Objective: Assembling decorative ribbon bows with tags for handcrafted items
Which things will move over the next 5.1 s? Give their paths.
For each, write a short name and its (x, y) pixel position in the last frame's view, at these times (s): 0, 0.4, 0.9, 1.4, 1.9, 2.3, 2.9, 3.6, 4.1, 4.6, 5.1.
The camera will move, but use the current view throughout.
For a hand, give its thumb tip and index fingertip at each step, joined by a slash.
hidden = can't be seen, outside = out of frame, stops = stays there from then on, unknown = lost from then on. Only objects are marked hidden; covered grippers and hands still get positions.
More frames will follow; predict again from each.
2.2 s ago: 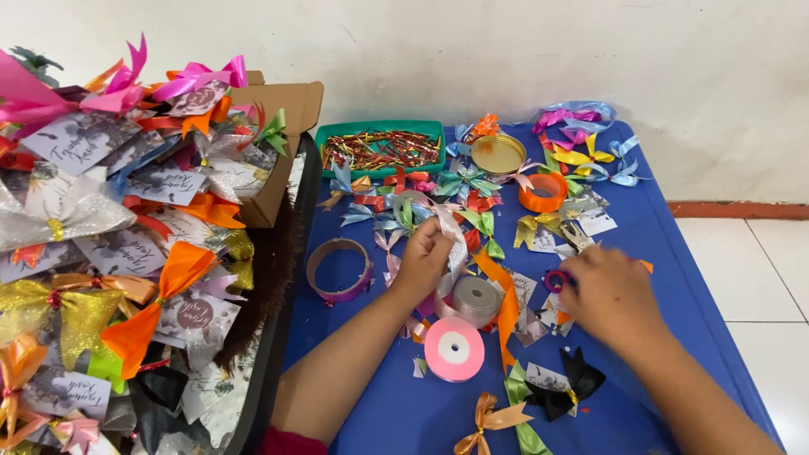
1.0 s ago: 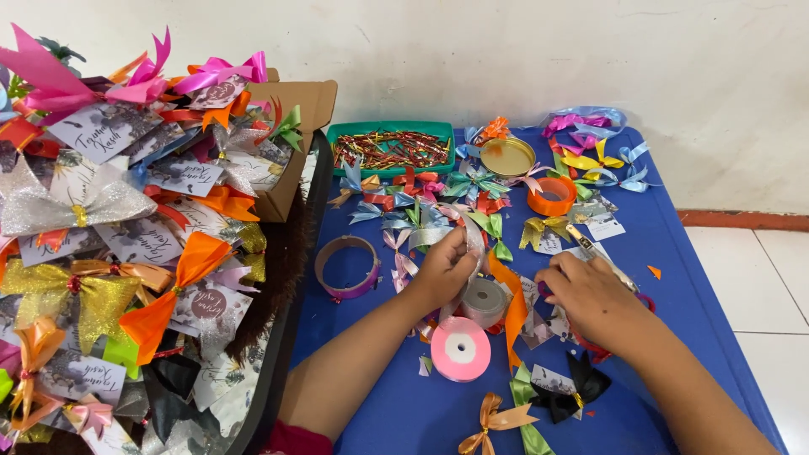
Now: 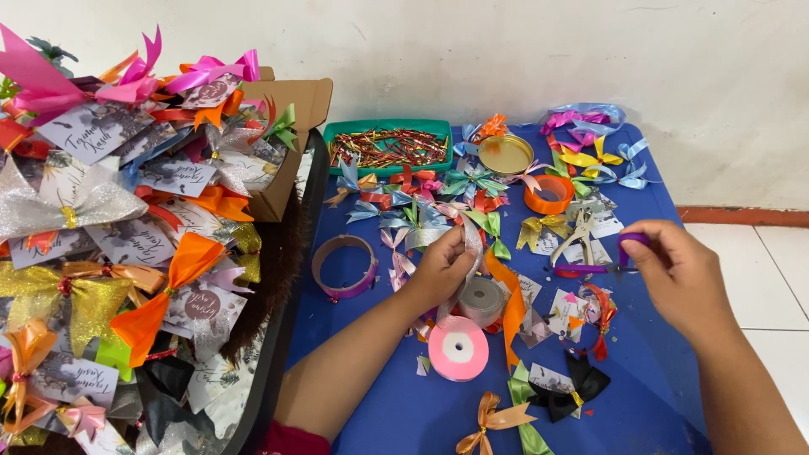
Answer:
purple-handled scissors: (599, 262) (570, 263) (555, 262) (574, 242) (516, 275) (548, 273) (559, 310) (548, 303) (545, 304) (535, 309) (531, 314)
sheer silver ribbon strip: (469, 236) (470, 236) (471, 237) (490, 249) (489, 253) (491, 252) (501, 265) (498, 279) (496, 285) stops
left hand: (475, 251)/(479, 256) (475, 251)/(476, 258) (475, 252)/(479, 255) (493, 257)/(504, 258) (497, 255)/(509, 245) (493, 259)/(507, 254) (498, 273)/(505, 273) (502, 273)/(516, 264) (503, 286)/(514, 274) (500, 294)/(502, 281) (500, 305)/(500, 294)
right hand: (631, 244)/(623, 233) (571, 275)/(569, 248) (566, 280)/(559, 264) (601, 262)/(599, 243) (521, 296)/(535, 263) (541, 305)/(542, 262) (569, 330)/(549, 312) (558, 325)/(544, 312) (565, 312)/(539, 313) (560, 330)/(527, 320) (547, 336)/(529, 327)

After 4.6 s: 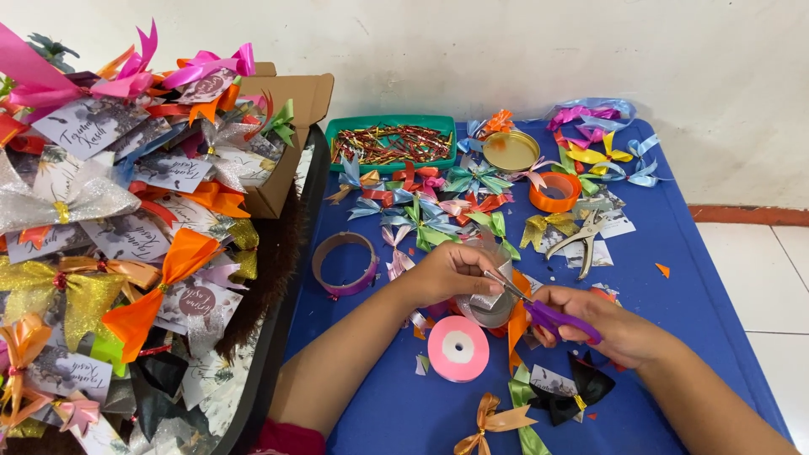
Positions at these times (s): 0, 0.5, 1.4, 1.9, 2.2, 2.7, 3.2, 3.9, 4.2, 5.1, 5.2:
purple-handled scissors: (535, 308) (531, 313) (536, 315) (547, 319) (554, 319) (555, 309) (565, 326) (542, 315) (543, 316) (618, 246) (599, 255)
sheer silver ribbon strip: (494, 283) (491, 283) (491, 276) (496, 275) (496, 273) (504, 284) (504, 289) (505, 290) (507, 291) (489, 215) (497, 223)
left hand: (500, 292)/(502, 279) (499, 304)/(500, 292) (498, 302)/(502, 299) (502, 309)/(507, 305) (501, 309)/(511, 304) (503, 311)/(522, 295) (500, 307)/(524, 278) (502, 310)/(525, 280) (502, 312)/(526, 279) (506, 264)/(509, 212) (519, 283)/(525, 225)
right hand: (560, 330)/(527, 320) (547, 336)/(529, 326) (548, 332)/(540, 334) (561, 331)/(556, 340) (567, 331)/(563, 340) (570, 329)/(556, 329) (575, 351)/(567, 339) (547, 341)/(543, 330) (556, 341)/(545, 334) (578, 273)/(592, 247) (562, 284)/(573, 256)

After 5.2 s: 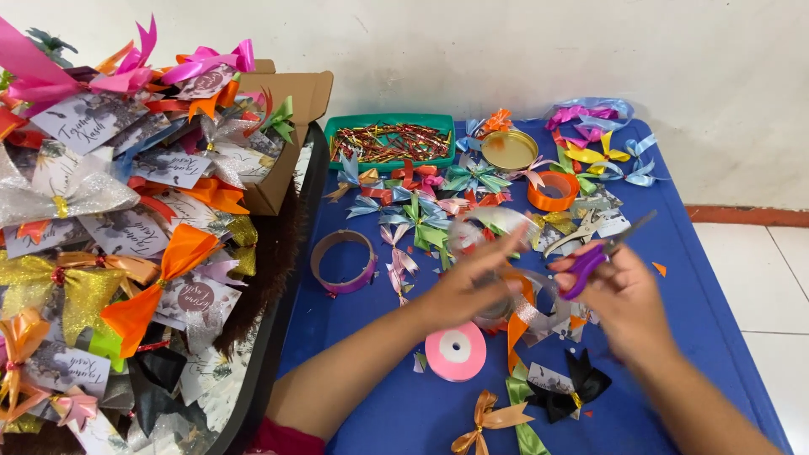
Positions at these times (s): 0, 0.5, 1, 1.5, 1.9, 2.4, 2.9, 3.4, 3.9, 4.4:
purple-handled scissors: (598, 254) (606, 255) (573, 276) (591, 271) (572, 272) (563, 288) (568, 282) (575, 282) (596, 288) (600, 289)
sheer silver ribbon strip: (497, 221) (518, 247) (540, 292) (539, 278) (542, 283) (539, 284) (537, 289) (539, 289) (542, 281) (540, 280)
left hand: (518, 282)/(525, 224) (549, 329)/(565, 261) (550, 305)/(556, 289) (539, 284)/(534, 268) (538, 284)/(542, 282) (533, 286)/(535, 282) (541, 295)/(534, 288) (543, 298)/(542, 292) (540, 301)/(539, 280) (535, 290)/(542, 282)
right hand: (561, 283)/(573, 256) (565, 281)/(584, 256) (559, 308)/(561, 275) (549, 300)/(569, 269) (551, 293)/(573, 268) (555, 291)/(575, 276) (546, 295)/(575, 274) (548, 295)/(573, 276) (550, 300)/(570, 286) (565, 286)/(591, 272)

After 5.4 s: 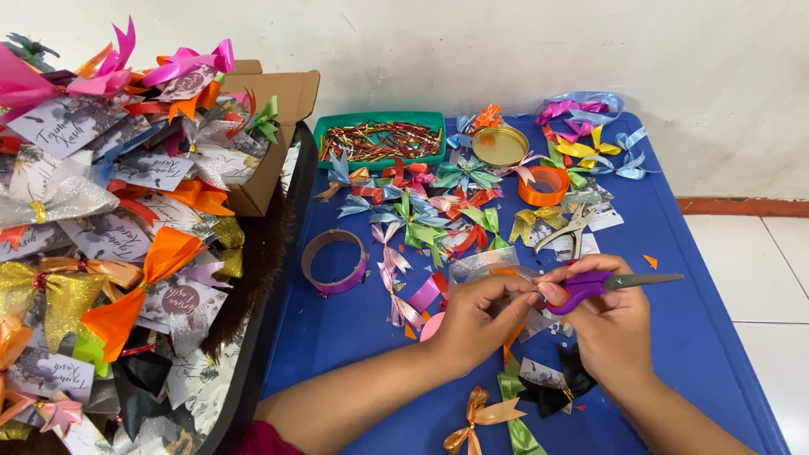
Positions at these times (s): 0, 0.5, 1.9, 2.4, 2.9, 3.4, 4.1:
purple-handled scissors: (600, 283) (590, 299) (526, 294) (522, 296) (520, 297) (516, 296) (512, 297)
left hand: (533, 298)/(539, 292) (530, 295)/(534, 295) (498, 268)/(505, 269) (495, 268)/(501, 273) (496, 268)/(500, 275) (495, 267)/(499, 274) (493, 266)/(493, 275)
right hand: (545, 290)/(572, 273) (541, 295)/(567, 278) (519, 328)/(510, 289) (510, 329)/(502, 291) (507, 329)/(501, 293) (505, 329)/(497, 290) (498, 327)/(488, 295)

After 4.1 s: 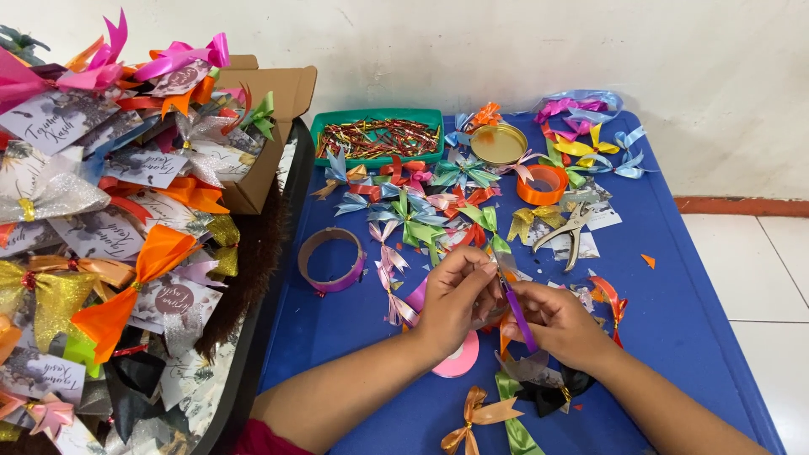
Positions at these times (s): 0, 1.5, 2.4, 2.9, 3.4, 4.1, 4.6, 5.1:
purple-handled scissors: (511, 296) (585, 289) (765, 220) (740, 221) (647, 295) (591, 304) (623, 294) (614, 287)
sheer silver ribbon strip: (501, 260) (516, 278) (583, 238) (561, 205) (547, 243) (547, 294) (551, 293) (544, 297)
left hand: (491, 265)/(492, 274) (500, 275)/(508, 256) (490, 265)/(489, 267) (437, 196)/(430, 182) (506, 250)/(512, 230) (527, 289)/(522, 254) (553, 317)/(563, 305) (545, 306)/(533, 322)
right hand: (496, 326)/(487, 294) (523, 309)/(546, 285) (696, 208)/(732, 212) (677, 213)/(714, 215) (584, 276)/(626, 265) (542, 296)/(570, 287) (556, 301)/(584, 286) (551, 295)/(577, 285)

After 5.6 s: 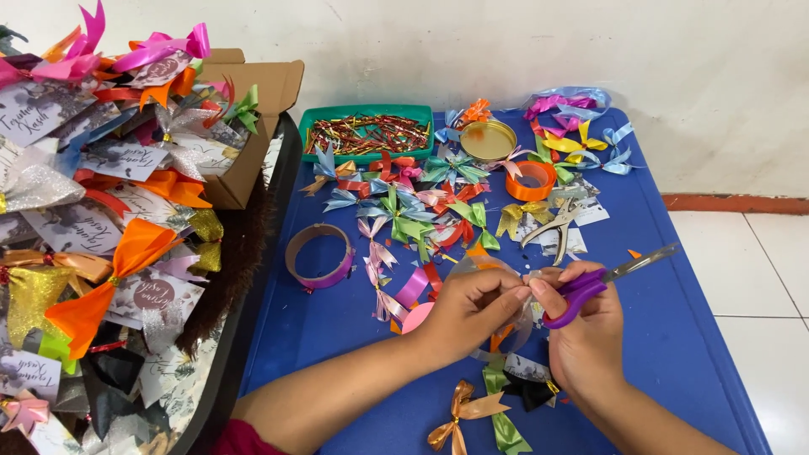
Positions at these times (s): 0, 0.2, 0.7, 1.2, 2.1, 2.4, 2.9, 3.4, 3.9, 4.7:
purple-handled scissors: (598, 279) (598, 285) (525, 306) (527, 307) (519, 309) (518, 309) (518, 309) (563, 254) (585, 237) (613, 232)
sheer silver ribbon strip: (528, 293) (528, 291) (491, 265) (500, 273) (493, 277) (493, 279) (494, 279) (504, 272) (518, 250) (507, 273)
left hand: (525, 293)/(531, 303) (523, 289)/(525, 305) (488, 265)/(491, 281) (496, 276)/(493, 294) (494, 274)/(487, 295) (493, 272)/(484, 296) (492, 275)/(485, 295) (465, 244)/(493, 256) (481, 255)/(475, 229) (462, 241)/(460, 234)
right hand: (536, 287)/(564, 280) (536, 288)/(561, 283) (501, 342)/(511, 329) (517, 344)/(521, 340) (501, 343)/(516, 342) (501, 344)/(518, 343) (500, 341)/(517, 344) (531, 270)/(549, 253) (561, 262)/(606, 233) (591, 251)/(624, 230)

